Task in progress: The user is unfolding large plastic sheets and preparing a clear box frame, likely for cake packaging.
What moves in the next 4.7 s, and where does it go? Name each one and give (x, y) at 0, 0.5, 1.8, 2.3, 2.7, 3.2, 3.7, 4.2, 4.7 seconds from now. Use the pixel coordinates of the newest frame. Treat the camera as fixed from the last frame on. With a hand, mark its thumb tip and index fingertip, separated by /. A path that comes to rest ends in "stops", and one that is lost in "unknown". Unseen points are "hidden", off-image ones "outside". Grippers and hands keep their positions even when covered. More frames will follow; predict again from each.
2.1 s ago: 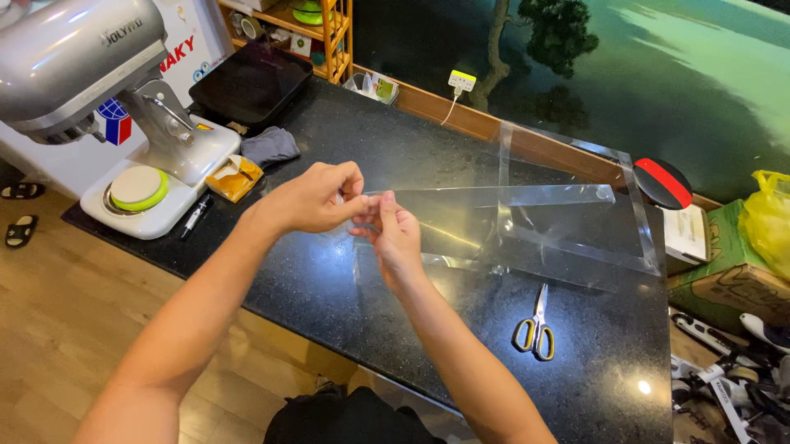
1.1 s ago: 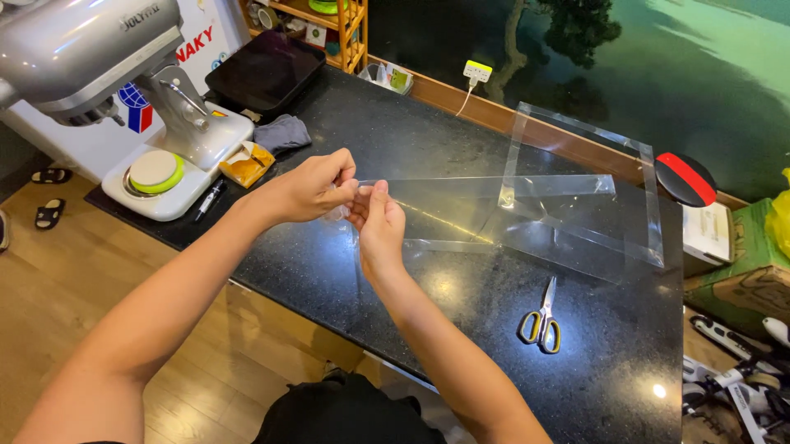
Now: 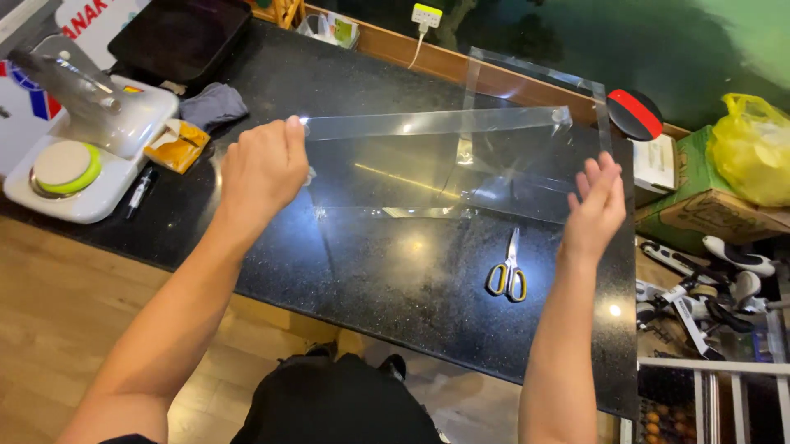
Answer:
clear square plastic lid: (426, 163) (416, 166) (360, 241) (359, 245) (345, 234) (350, 242) (352, 244) (343, 236) (336, 234)
crumpled wad of plastic film: (304, 176) (302, 175) (228, 334) (274, 208) (254, 251) (263, 246) hidden hidden hidden
left hand: (294, 122)/(288, 150) (290, 119)/(285, 147) (262, 284)/(251, 305) (283, 168)/(280, 158) (274, 213)/(262, 216) (276, 206)/(266, 222) (283, 171)/(275, 189) (260, 249)/(240, 269) (258, 257)/(245, 273)
right hand: (613, 170)/(606, 156) (568, 133)/(553, 148) (449, 290)/(460, 288) (434, 197)/(446, 198) (430, 227)/(442, 237) (432, 230)/(442, 240) (426, 202)/(440, 214) (431, 261)/(450, 275) (423, 259)/(433, 275)

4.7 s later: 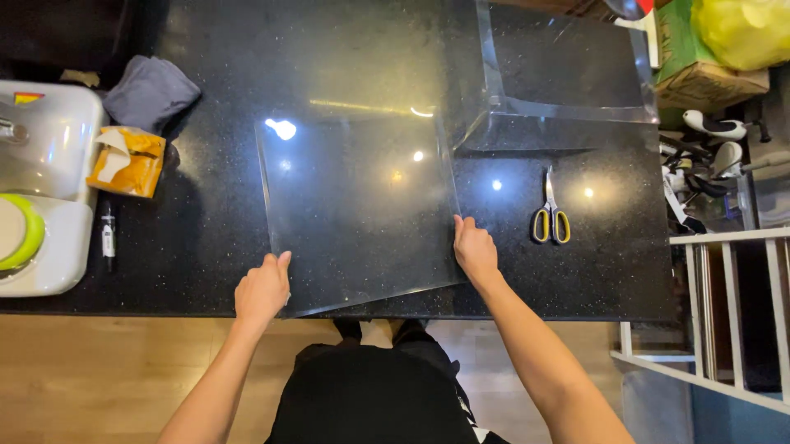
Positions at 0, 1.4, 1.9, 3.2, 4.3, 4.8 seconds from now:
clear square plastic lid: (360, 210) (567, 63) (568, 65) (453, 67) (455, 76) (437, 105)
clear plastic box frame: (555, 72) (555, 72) (554, 94) (448, 95) (445, 102) (431, 124)
crumpled wad of plastic film: hidden (447, 138) (440, 165) (358, 186) (349, 193) (332, 219)
left hand: (286, 255)/(274, 273) (448, 89)/(441, 97) (438, 114)/(441, 124) (339, 154)/(340, 163) (345, 154)/(322, 145) (287, 195)/(304, 198)
right hand: (456, 218)/(467, 230) (641, 67)/(630, 93) (627, 118)/(613, 137) (538, 126)/(534, 150) (510, 155)/(510, 149) (524, 200)/(514, 200)

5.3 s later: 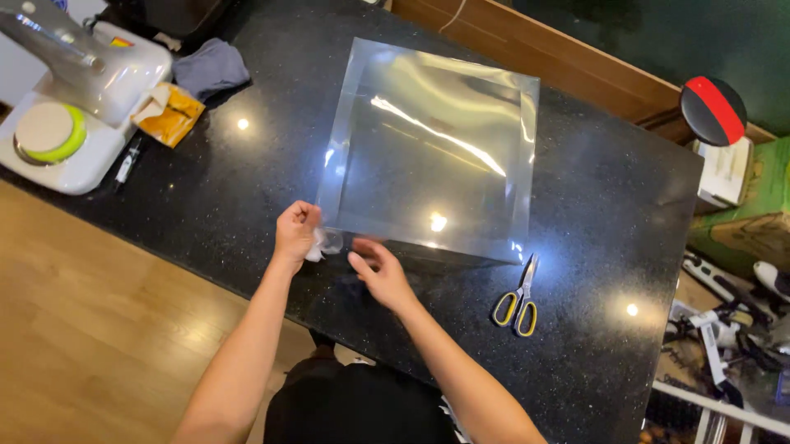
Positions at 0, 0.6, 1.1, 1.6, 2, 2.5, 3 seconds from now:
crumpled wad of plastic film: (322, 244) (309, 237) (233, 239) (302, 131) outside hidden hidden
left hand: (316, 207)/(317, 215) (283, 227)/(300, 241) (222, 224)/(229, 219) (198, 188)/(187, 183) (191, 203)/(184, 194) (203, 197)/(201, 186) (341, 239)/(347, 226)
right hand: (352, 260)/(354, 243) (300, 236)/(294, 235) (228, 201)/(232, 232) (311, 125)/(310, 117) outside (295, 126)/(295, 128) (429, 291)/(431, 291)

